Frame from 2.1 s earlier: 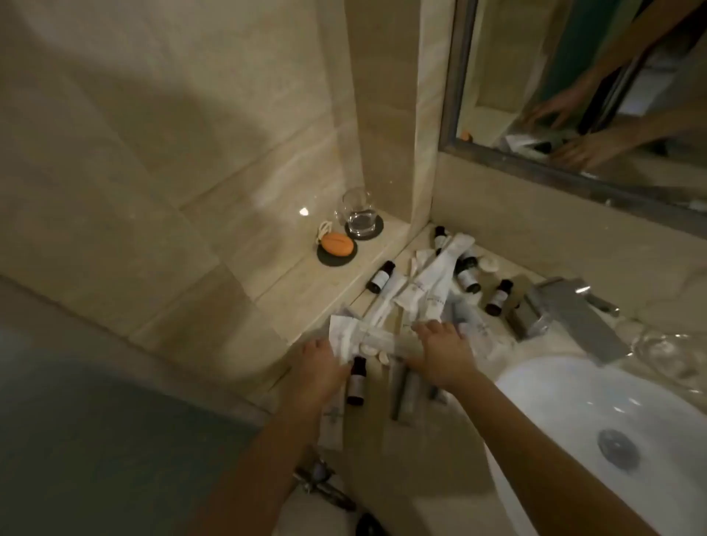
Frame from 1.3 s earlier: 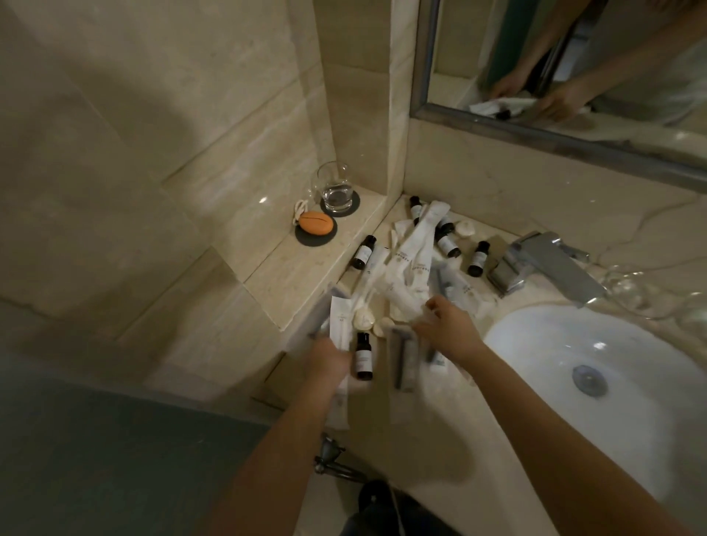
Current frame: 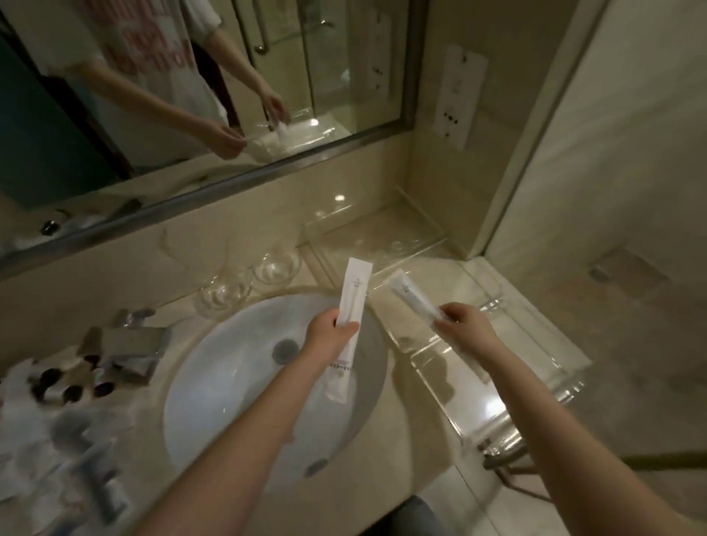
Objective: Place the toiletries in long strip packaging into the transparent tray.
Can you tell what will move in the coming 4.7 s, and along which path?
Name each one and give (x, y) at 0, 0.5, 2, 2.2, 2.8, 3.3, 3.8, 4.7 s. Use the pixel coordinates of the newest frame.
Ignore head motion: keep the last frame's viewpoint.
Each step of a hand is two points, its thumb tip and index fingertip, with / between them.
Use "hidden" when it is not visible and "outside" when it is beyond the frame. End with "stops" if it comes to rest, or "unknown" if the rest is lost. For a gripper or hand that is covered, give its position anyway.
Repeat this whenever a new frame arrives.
long white toiletry packet: (435, 322) (420, 285) (414, 275) stops
long white toiletry packet: (348, 328) (349, 299) (382, 283) (407, 292) (422, 287) stops
left hand: (356, 321)/(354, 318) (351, 293)/(351, 292) (389, 261)/(387, 268) (423, 277)/(411, 282) (394, 325)/(396, 318) (391, 305)/(399, 284) (388, 300)/(396, 282) (141, 463)/(133, 450)
right hand: (434, 322)/(433, 323) (420, 276)/(410, 277) (425, 273)/(427, 261) (426, 253)/(425, 241) (450, 272)/(467, 264) (434, 277)/(430, 259) (433, 276)/(433, 257) (196, 424)/(185, 401)

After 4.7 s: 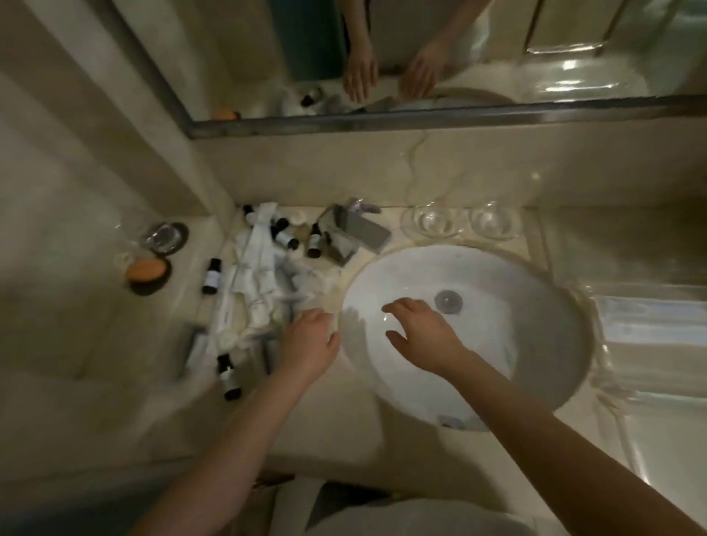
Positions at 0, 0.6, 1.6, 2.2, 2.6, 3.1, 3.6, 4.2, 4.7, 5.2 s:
long white toiletry packet: (266, 269) (266, 269) (270, 239) (384, 293) (591, 331) outside (691, 348) (681, 350) stops
long white toiletry packet: (255, 245) (255, 245) (227, 230) (352, 238) (528, 266) (665, 294) (692, 304) (698, 322) outside outside
left hand: (336, 331)/(329, 316) (218, 315)/(211, 307) (234, 254)/(228, 261) (335, 284)/(332, 285) (491, 304)/(481, 310) (603, 320)/(597, 323) (629, 328)/(619, 331) (645, 322)/(634, 323) (703, 291)/(683, 252) (663, 352)/(662, 358)
right hand: (388, 329)/(383, 304) (268, 281)/(274, 263) (276, 249)/(283, 250) (415, 289)/(414, 285) (667, 334)/(672, 337) outside outside outside outside outside

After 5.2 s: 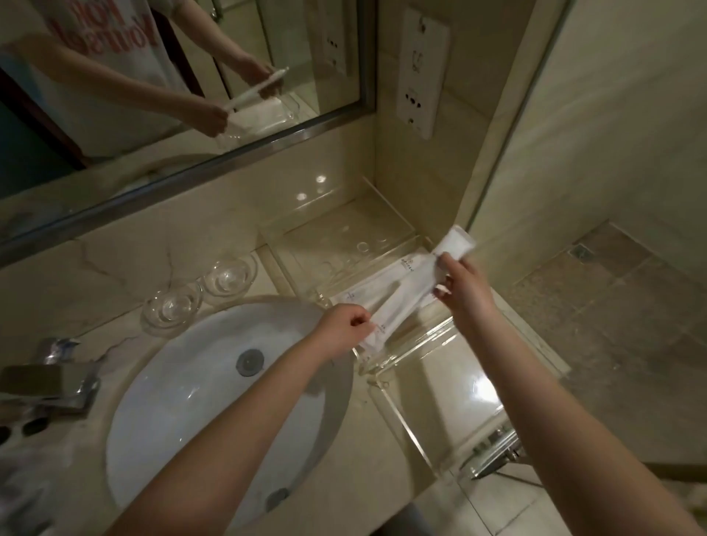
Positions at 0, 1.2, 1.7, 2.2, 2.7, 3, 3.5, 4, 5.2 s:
long white toiletry packet: (414, 290) (403, 320) (409, 319) stops
long white toiletry packet: hidden hidden hidden hidden outside outside outside outside (461, 356)
long white toiletry packet: hidden hidden hidden hidden outside outside outside outside (374, 316)
left hand: (370, 326)/(369, 333) (375, 342)/(380, 332) (295, 318)/(292, 293) (70, 509)/(60, 488) outside outside outside outside (362, 356)/(355, 357)
right hand: (438, 257)/(436, 256) (438, 312)/(438, 297) (346, 307)/(342, 284) (145, 451)/(140, 426) outside/(7, 488) (16, 472)/(30, 454) (2, 453)/(18, 450) outside (500, 329)/(516, 319)

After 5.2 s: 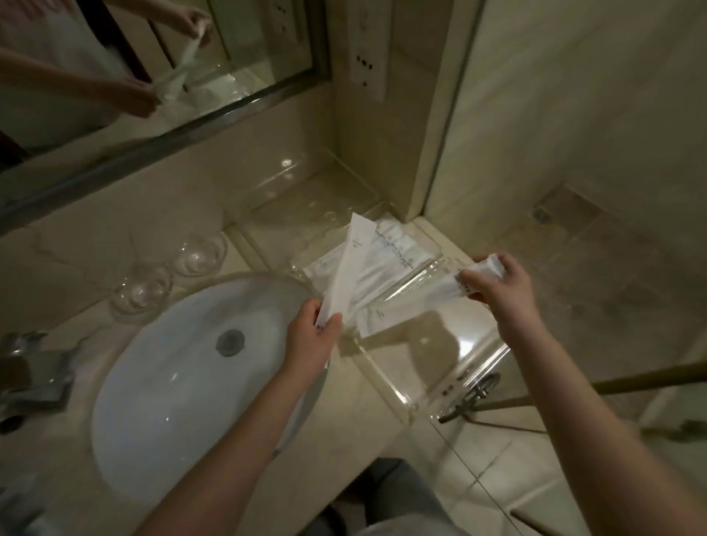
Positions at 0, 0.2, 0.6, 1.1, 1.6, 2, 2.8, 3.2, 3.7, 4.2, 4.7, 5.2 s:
long white toiletry packet: (425, 298) (434, 305) (408, 317) (412, 312) stops
long white toiletry packet: (345, 276) (358, 279) (362, 285) (361, 309) (347, 274) (405, 298) (429, 318) (425, 320) stops
left hand: (337, 313)/(330, 315) (348, 317)/(342, 320) (353, 319)/(347, 320) (358, 318)/(348, 315) (365, 275)/(367, 284) (408, 298)/(406, 310) (407, 359)/(410, 336) (401, 353)/(410, 326) (400, 345)/(404, 320) (198, 388)/(184, 363) outside outside
right hand: (460, 273)/(474, 263) (459, 282)/(473, 270) (430, 282)/(444, 269) (394, 265)/(394, 251) (392, 310)/(404, 308) (467, 256)/(469, 238) (458, 308)/(475, 285) (444, 317)/(449, 286) (431, 313)/(435, 281) (267, 358)/(262, 334) (43, 516)/(52, 493) outside

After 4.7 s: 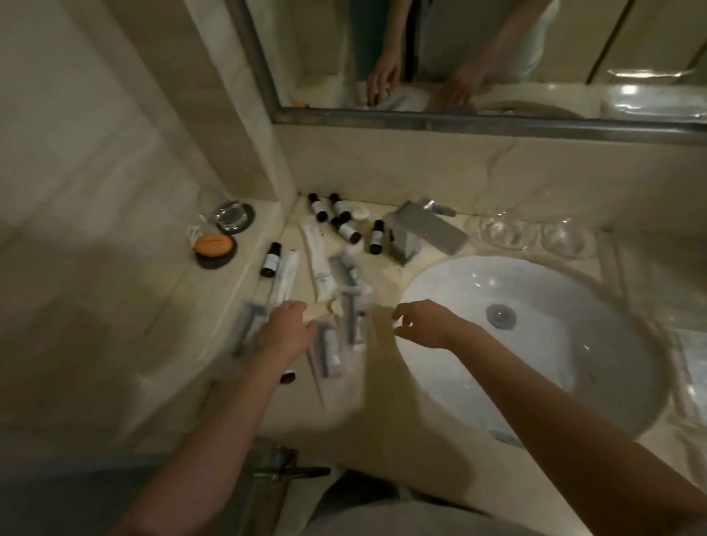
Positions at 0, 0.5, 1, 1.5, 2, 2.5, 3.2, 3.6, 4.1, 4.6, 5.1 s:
long white toiletry packet: (318, 260) (318, 260) (312, 256) (328, 207) (468, 243) outside outside outside outside stops
long white toiletry packet: (282, 290) (282, 282) (285, 279) (276, 237) (384, 242) (610, 313) outside outside outside outside outside
left hand: (314, 319)/(304, 305) (280, 290)/(268, 282) (282, 284)/(272, 279) (279, 234)/(273, 236) (392, 237)/(381, 241) (626, 322)/(619, 322) outside outside outside outside outside
right hand: (394, 328)/(393, 317) (313, 282)/(324, 262) (321, 272)/(324, 271) (339, 232)/(346, 231) (488, 281)/(483, 290) outside outside outside outside outside outside

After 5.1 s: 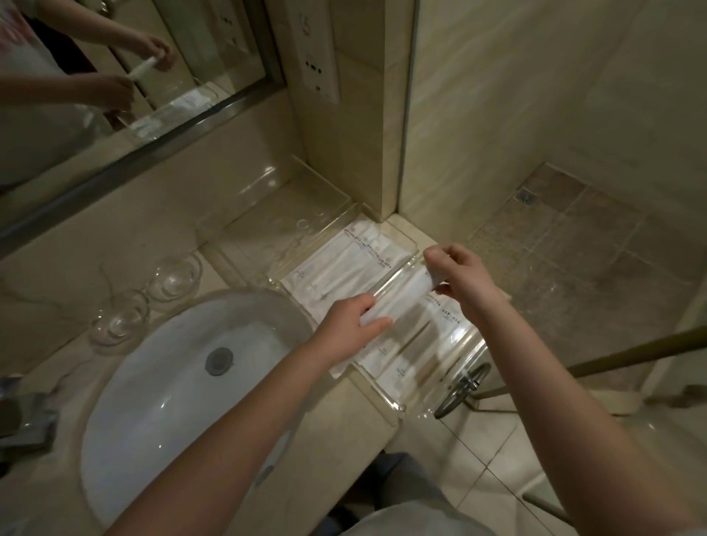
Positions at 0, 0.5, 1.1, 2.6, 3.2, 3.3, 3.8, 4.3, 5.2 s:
long white toiletry packet: (398, 335) (398, 335) (398, 335) (398, 335) (398, 335) (398, 335) (405, 322) (413, 323) (411, 331)
long white toiletry packet: (420, 354) (420, 354) hidden (427, 337) (436, 339) (436, 342) (434, 349) (427, 348) (418, 354)
long white toiletry packet: (387, 311) (424, 281) (446, 320) (439, 348) (446, 350) (446, 351) (443, 359) (436, 361) (429, 364)
left hand: (391, 316)/(378, 322) (384, 288)/(384, 302) (451, 318)/(452, 324) (411, 366)/(414, 331) (430, 371)/(425, 343) (430, 370)/(429, 345) (411, 359)/(407, 365) (400, 337)/(397, 340) (384, 332)/(392, 302)
right hand: (425, 251)/(424, 257) (480, 293)/(485, 293) (460, 265)/(459, 251) (440, 328)/(448, 301) (456, 328)/(459, 308) (446, 332)/(450, 311) (449, 348)/(452, 318) (439, 351)/(446, 312) (429, 324)/(420, 315)

